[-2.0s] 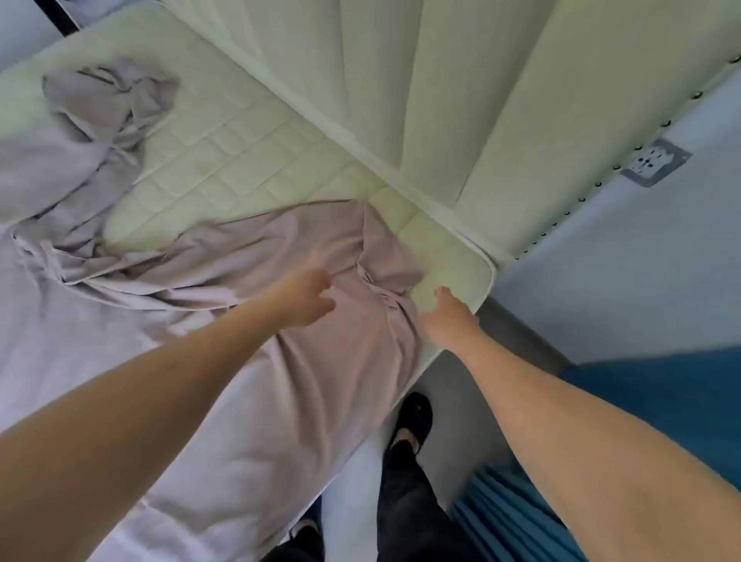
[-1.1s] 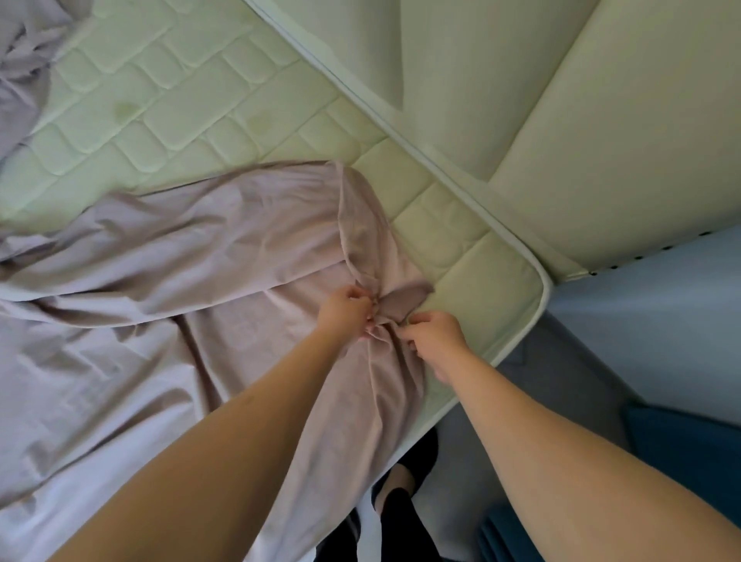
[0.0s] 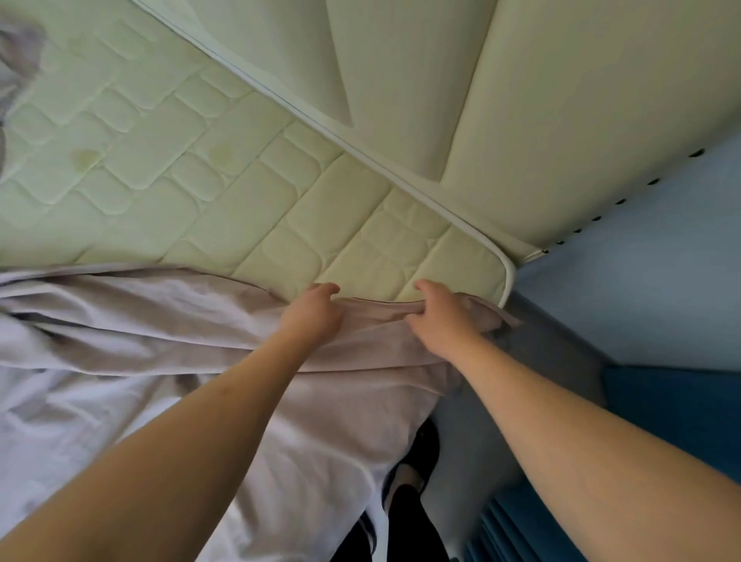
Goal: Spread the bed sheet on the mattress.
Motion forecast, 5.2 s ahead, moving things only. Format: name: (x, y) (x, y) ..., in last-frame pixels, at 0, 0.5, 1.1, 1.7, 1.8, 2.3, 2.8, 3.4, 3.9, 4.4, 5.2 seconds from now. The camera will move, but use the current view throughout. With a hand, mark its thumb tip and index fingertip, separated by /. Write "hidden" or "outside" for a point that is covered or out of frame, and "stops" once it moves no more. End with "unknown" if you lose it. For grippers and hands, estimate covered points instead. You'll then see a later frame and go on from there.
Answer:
pale pink bed sheet: (174, 371) (259, 407) (207, 325) (195, 356) (195, 353) (195, 376) (174, 343) (263, 377) (297, 343) (325, 330) (316, 319)
left hand: (334, 309)/(336, 287) (315, 302)/(308, 313) (362, 267)/(342, 275) (378, 345)/(375, 347) (384, 358)/(383, 360) (408, 521)/(407, 499) (329, 301)/(337, 297) (333, 219)/(334, 220) (372, 208)/(360, 222) (404, 212)/(406, 215) (411, 218)/(421, 209)
right hand: (411, 315)/(420, 283) (402, 315)/(416, 319) (443, 265)/(456, 248) (401, 346)/(397, 342) (404, 358)/(399, 353) (498, 491)/(493, 483) (408, 328)/(401, 330) (410, 244)/(413, 242) (413, 246)/(415, 225) (433, 221)/(434, 204) (441, 249)/(444, 231)

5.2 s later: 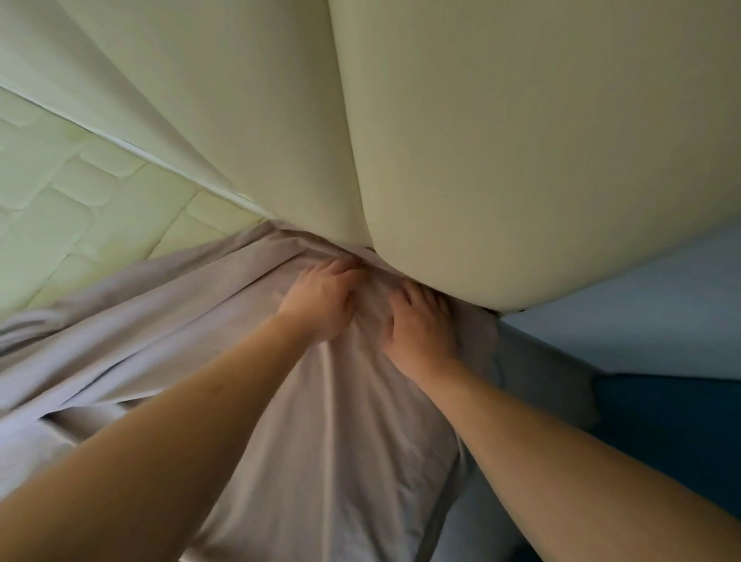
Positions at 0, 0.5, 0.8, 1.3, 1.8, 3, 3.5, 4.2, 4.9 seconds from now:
pale pink bed sheet: (278, 406) (238, 381) (267, 371) (288, 373) (187, 504) outside outside outside outside
left hand: (350, 295)/(364, 275) (410, 340)/(391, 308) (429, 340)/(416, 336) (467, 373)/(462, 341) (413, 503)/(409, 451) outside outside outside outside
right hand: (396, 323)/(395, 298) (476, 346)/(477, 330) (493, 337)/(496, 352) (500, 413)/(495, 413) (446, 487)/(447, 504) outside outside outside outside

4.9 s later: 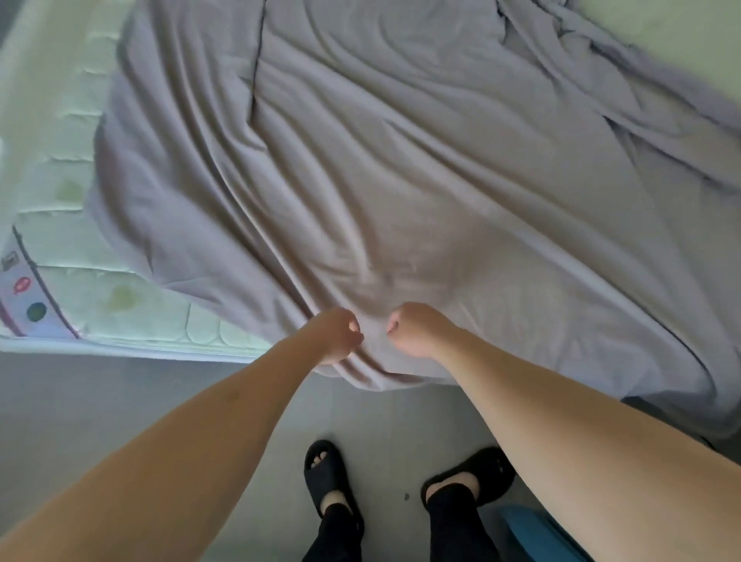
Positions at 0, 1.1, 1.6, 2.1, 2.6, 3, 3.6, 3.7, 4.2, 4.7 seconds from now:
pale pink bed sheet: (440, 174) (440, 174) (288, 125) (330, 129) (331, 129) (322, 136) (208, 121) (185, 128) (192, 165) (199, 175)
left hand: (358, 332)/(357, 330) (14, 301)/(39, 286) (84, 258)/(116, 243) (129, 207)/(128, 206) (98, 194)/(107, 196) (124, 196)/(127, 204) outside outside outside outside
right hand: (398, 334)/(392, 343) (60, 271)/(81, 265) (132, 251)/(137, 244) (164, 198)/(162, 198) (184, 210)/(191, 193) (146, 233)/(150, 218) outside outside outside (8, 282)/(10, 286)

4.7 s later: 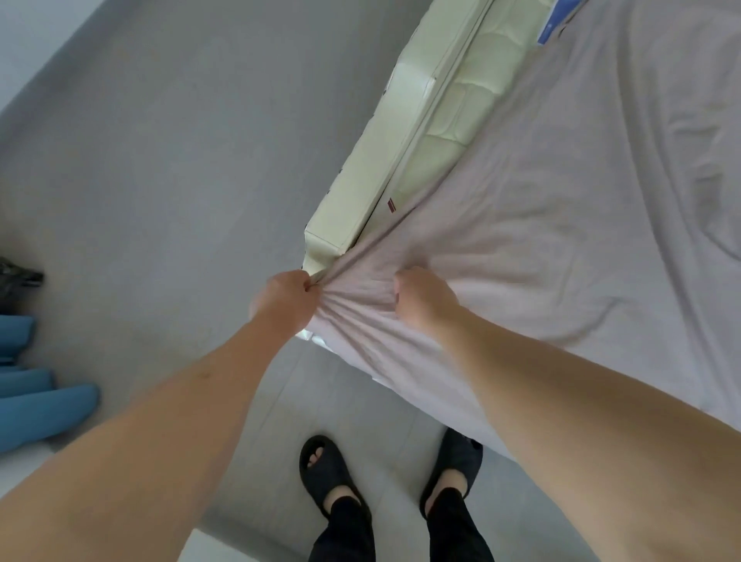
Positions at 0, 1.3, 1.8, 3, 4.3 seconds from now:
pale pink bed sheet: (602, 232) (648, 180) (627, 268) (627, 268) outside
left hand: (303, 289)/(298, 301) (327, 232)/(310, 215) (544, 300)/(537, 291) outside outside
right hand: (411, 296)/(401, 296) (426, 228)/(406, 189) (594, 344)/(592, 315) outside outside

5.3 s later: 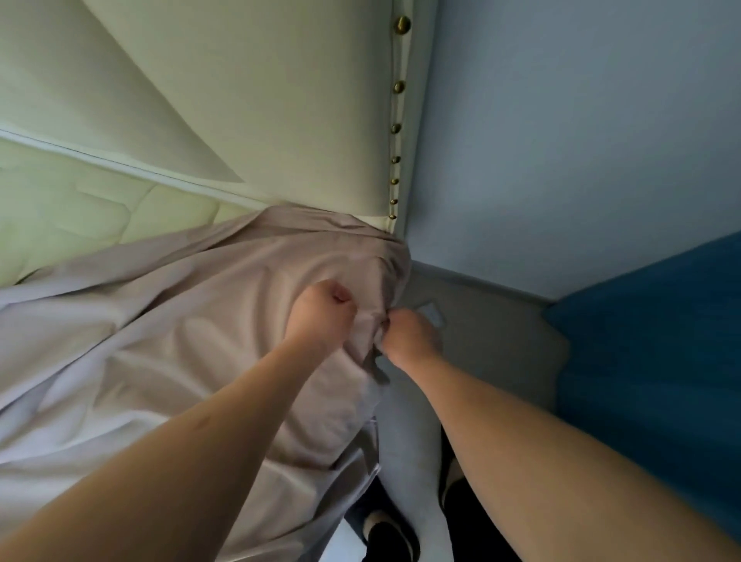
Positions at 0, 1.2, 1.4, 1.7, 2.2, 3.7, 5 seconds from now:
pale pink bed sheet: (174, 365) (168, 383) (163, 363) (156, 349) (111, 421) (8, 449) (8, 449)
left hand: (346, 307)/(350, 307) (184, 249)/(188, 245) (160, 207)/(169, 212) (186, 215)/(180, 204) (174, 235)/(183, 234) unknown
right hand: (391, 327)/(391, 329) (238, 229)/(237, 227) (239, 241)/(230, 184) (253, 242)/(232, 209) (192, 245)/(196, 228) unknown

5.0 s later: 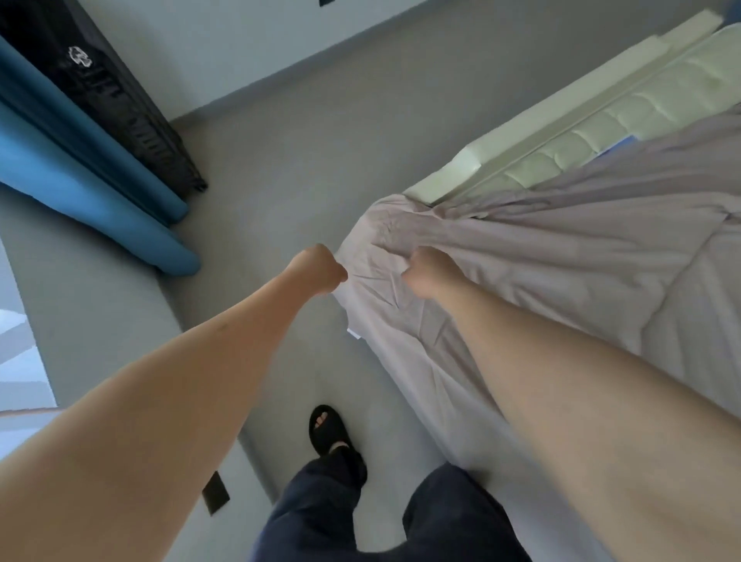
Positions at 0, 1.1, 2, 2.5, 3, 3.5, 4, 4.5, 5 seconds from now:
pale pink bed sheet: (614, 301) (544, 282) (559, 253) outside stops
left hand: (340, 273)/(332, 276) (360, 255)/(352, 240) (361, 207)/(357, 203) (405, 92)/(404, 92) outside outside outside outside/(687, 0) (653, 96)/(648, 91)
right hand: (413, 272)/(414, 272) (401, 257)/(401, 255) (432, 205)/(429, 195) (440, 117)/(440, 117) outside/(440, 2) outside outside (617, 55)/(610, 65) (586, 125)/(583, 135)

